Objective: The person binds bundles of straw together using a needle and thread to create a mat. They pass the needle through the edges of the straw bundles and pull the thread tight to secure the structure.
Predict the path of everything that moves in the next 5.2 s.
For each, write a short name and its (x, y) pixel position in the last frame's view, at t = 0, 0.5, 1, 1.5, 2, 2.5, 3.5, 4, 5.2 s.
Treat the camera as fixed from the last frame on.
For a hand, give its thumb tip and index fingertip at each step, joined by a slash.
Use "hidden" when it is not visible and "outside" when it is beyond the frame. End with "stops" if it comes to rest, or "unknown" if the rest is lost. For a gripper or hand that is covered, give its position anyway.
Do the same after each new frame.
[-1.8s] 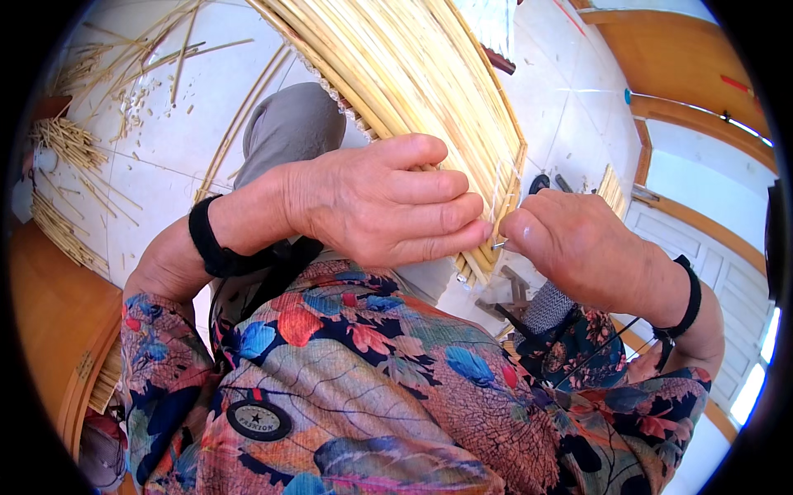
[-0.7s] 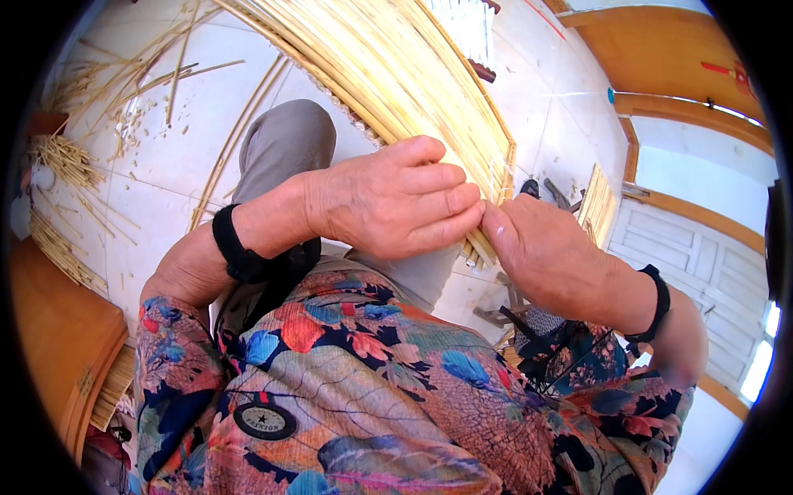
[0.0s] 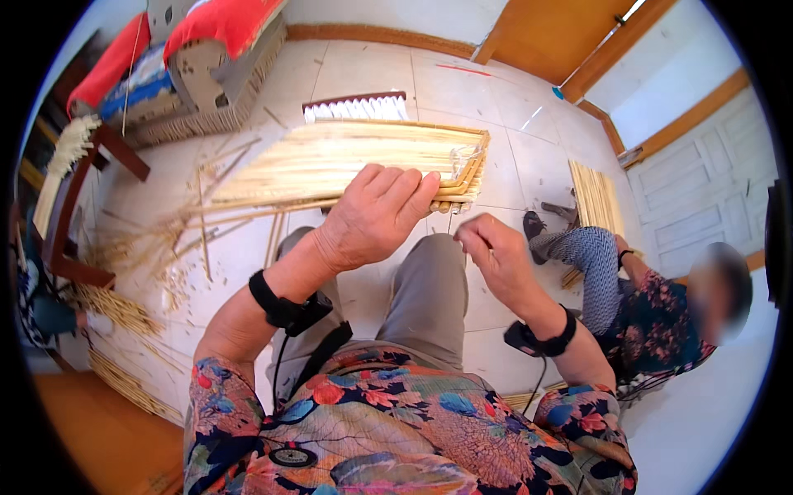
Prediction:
woven straw mat: (347, 158) (341, 152) (355, 136) (376, 158) (372, 213) (379, 220) (377, 215) (373, 228) (369, 219)
needle with white thread: (451, 225) (444, 187) (429, 238) (421, 267) (439, 293) (469, 336) (478, 306) hidden (449, 297)
left hand: (415, 209)/(433, 177) (416, 188)/(436, 151) (435, 142)/(452, 105) (433, 197)/(449, 167) (411, 301)/(432, 280) (420, 305)/(434, 291) (423, 308)/(432, 284) (408, 312)/(424, 297) (418, 303)/(426, 296)
right hand: (457, 244)/(459, 238) (445, 190)/(437, 198) (454, 265)/(460, 270) (485, 339)/(488, 325) (432, 306)/(425, 307) (476, 338)/(464, 350) (491, 303)/(479, 310) (464, 285)/(441, 292) (437, 314)/(443, 299)

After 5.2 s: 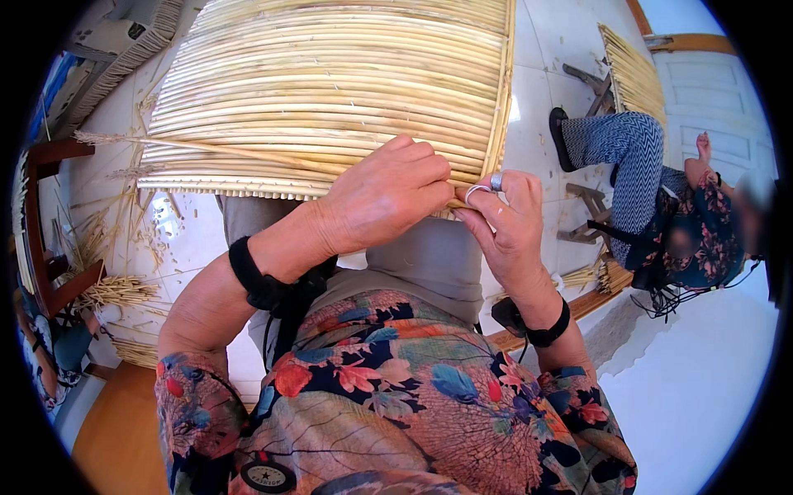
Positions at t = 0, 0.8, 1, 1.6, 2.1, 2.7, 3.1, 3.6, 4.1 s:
woven straw mat: (341, 89) (340, 89) (342, 91) (338, 101) (342, 97) (336, 90) (333, 80) (345, 76) (349, 69)
needle with white thread: (476, 192) (481, 201) (483, 198) (483, 212) (481, 214) (480, 205) (473, 195) (466, 195) (483, 197)
left hand: (432, 206)/(444, 194) (346, 209)/(362, 185) (355, 209)/(363, 184) (343, 219)/(357, 197) (345, 210)/(357, 190) (334, 201)/(358, 177) (348, 196)/(372, 175) (388, 205)/(407, 176) (380, 215)/(409, 197)
right hand: (460, 215)/(468, 197) (467, 219)/(472, 206) (467, 217)/(470, 200) (467, 229)/(469, 210) (464, 232)/(467, 214) (465, 221)/(468, 205) (459, 212)/(463, 197) (451, 213)/(456, 199) (461, 217)/(469, 202)

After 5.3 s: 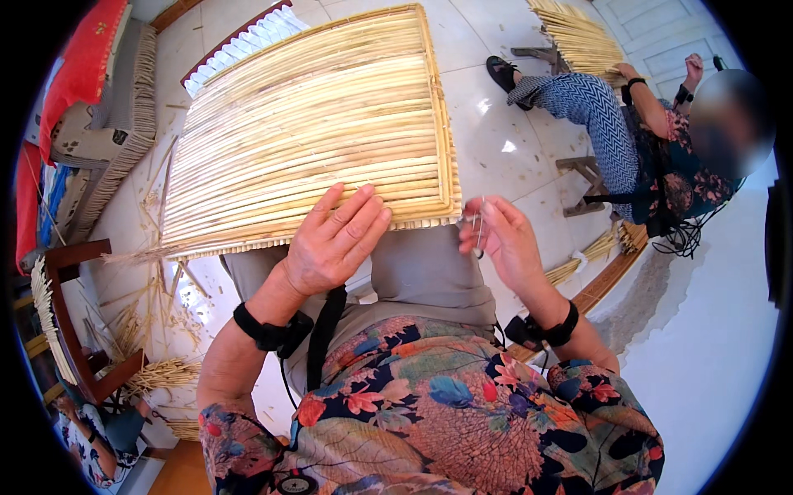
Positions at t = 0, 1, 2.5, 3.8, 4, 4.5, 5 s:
woven straw mat: (316, 136) (312, 141) (335, 134) (322, 139) (321, 138) (320, 137) (329, 127)
left hand: (367, 233)/(383, 214) (378, 235)/(392, 215) (380, 234)/(399, 213) (399, 235)/(416, 213) (397, 239)/(412, 212) (399, 239)/(413, 215) (386, 212)/(404, 188)
right hand: (484, 205)/(471, 213) (447, 226)/(439, 203) (475, 173)/(444, 197) (449, 226)/(447, 208) (449, 225)/(447, 209) (448, 219)/(449, 201) (490, 189)/(467, 174)

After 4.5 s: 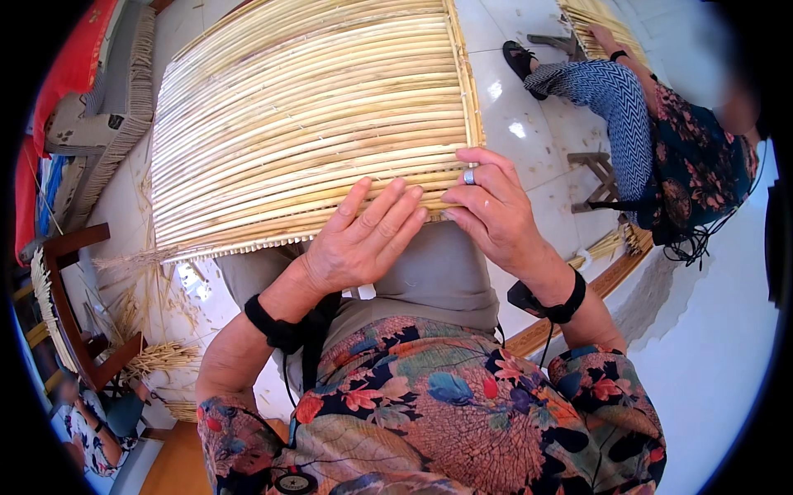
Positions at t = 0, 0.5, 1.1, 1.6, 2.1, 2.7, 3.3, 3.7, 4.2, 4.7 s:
woven straw mat: (316, 124) (326, 113) (332, 117) (328, 118) (319, 111) (235, 80) outside hidden outside outside
needle with white thread: hidden hidden hidden hidden hidden (458, 124) (408, 71) hidden outside (581, 135)
left hand: (398, 233)/(414, 209) (386, 205)/(405, 181) (391, 219)/(410, 191) (408, 233)/(424, 208) (410, 230)/(429, 199) (333, 102)/(354, 49) unknown
right hand: (450, 214)/(452, 197) (496, 184)/(473, 166) (470, 199)/(453, 187) (472, 218)/(457, 200) (477, 207)/(462, 194) (470, 154)/(447, 115) (555, 188)/(547, 181) (345, 97)/(346, 0) (203, 33)/(202, 30) (605, 178)/(599, 174)

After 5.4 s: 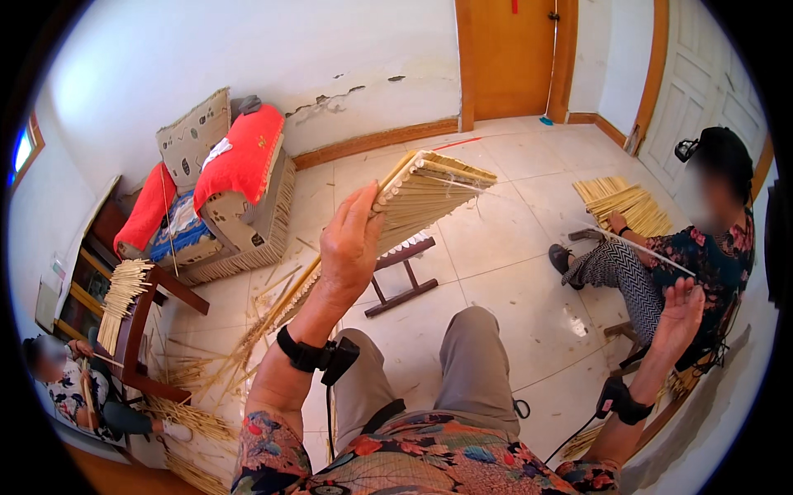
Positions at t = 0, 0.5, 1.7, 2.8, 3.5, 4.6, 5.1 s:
woven straw mat: (403, 210) (401, 214) (406, 214) (392, 266) (407, 272) (419, 271) (421, 274)
needle with white thread: (619, 240) (466, 239) (452, 253) (500, 279) (511, 297) (514, 301) (513, 307)
left hand: (376, 215)/(374, 182) (379, 224)/(378, 190) (387, 236)/(386, 202) (429, 292)/(434, 261) (437, 304)/(452, 271) (445, 307)/(460, 275) (447, 310)/(460, 278)
right hand: (694, 297)/(691, 284) (581, 223)/(577, 201) (461, 226)/(446, 199) (497, 286)/(494, 272) (511, 307)/(506, 295) (511, 305)/(511, 298) (508, 310)/(512, 304)

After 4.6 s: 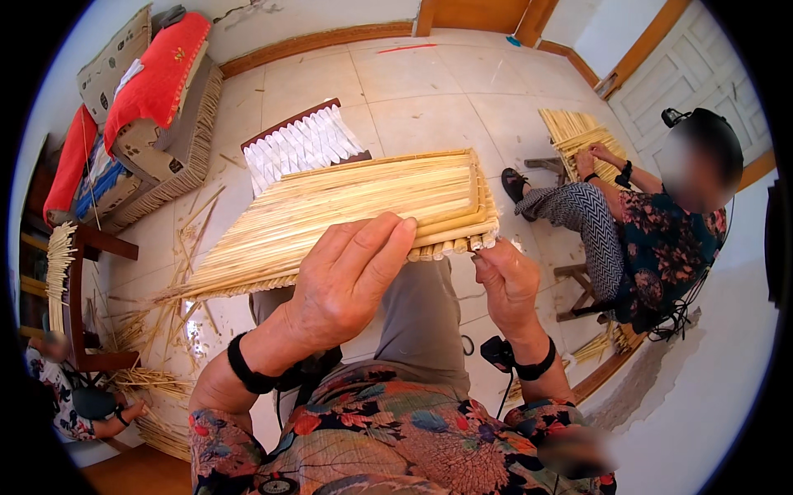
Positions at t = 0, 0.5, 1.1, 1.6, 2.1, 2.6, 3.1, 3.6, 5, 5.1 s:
woven straw mat: (347, 210) (350, 216) (370, 226) (365, 255) (366, 247) (363, 248) (365, 256) (357, 247) (354, 233) (354, 231)
left hand: (384, 260)/(406, 221) (386, 264)/(406, 225) (398, 295)/(418, 264) (400, 343)/(418, 322) (396, 331)/(411, 310) (398, 332)/(413, 311) (412, 342)/(426, 318) (410, 337)/(427, 313) (405, 322)/(417, 314) (404, 319)/(417, 311)
right hand: (471, 258)/(472, 249) (467, 262)/(473, 257) (487, 281)/(473, 274) (478, 259)/(447, 272) (472, 261)/(447, 272) (470, 264)/(444, 276) (473, 266)/(447, 282) (470, 258)/(447, 271) (465, 260)/(445, 271) (462, 262)/(453, 264)

